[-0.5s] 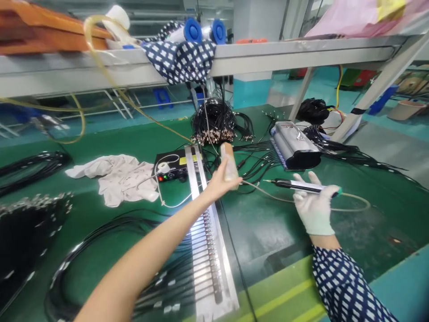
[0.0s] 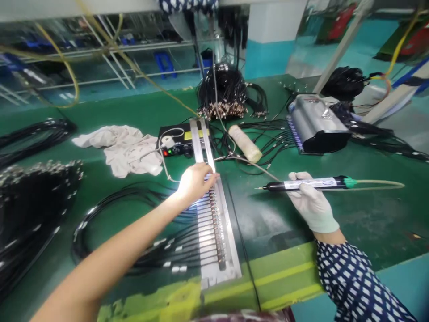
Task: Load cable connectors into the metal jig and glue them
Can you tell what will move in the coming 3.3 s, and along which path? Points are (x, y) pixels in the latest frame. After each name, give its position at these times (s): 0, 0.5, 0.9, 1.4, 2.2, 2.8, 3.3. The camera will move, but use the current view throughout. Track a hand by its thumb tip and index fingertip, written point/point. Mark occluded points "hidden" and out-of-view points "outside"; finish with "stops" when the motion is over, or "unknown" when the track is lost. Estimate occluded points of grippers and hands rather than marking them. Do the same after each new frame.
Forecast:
glue dispenser syringe with green cap and hose: (310, 184) (249, 172) (243, 186) (239, 198) (237, 195) stops
left hand: (219, 172)/(215, 172) (198, 182)/(197, 181) (196, 188)/(195, 188) stops
right hand: (301, 183)/(299, 174) (231, 176)/(234, 171) (222, 189)/(222, 184) (221, 199)/(215, 191) (220, 197)/(213, 188) stops

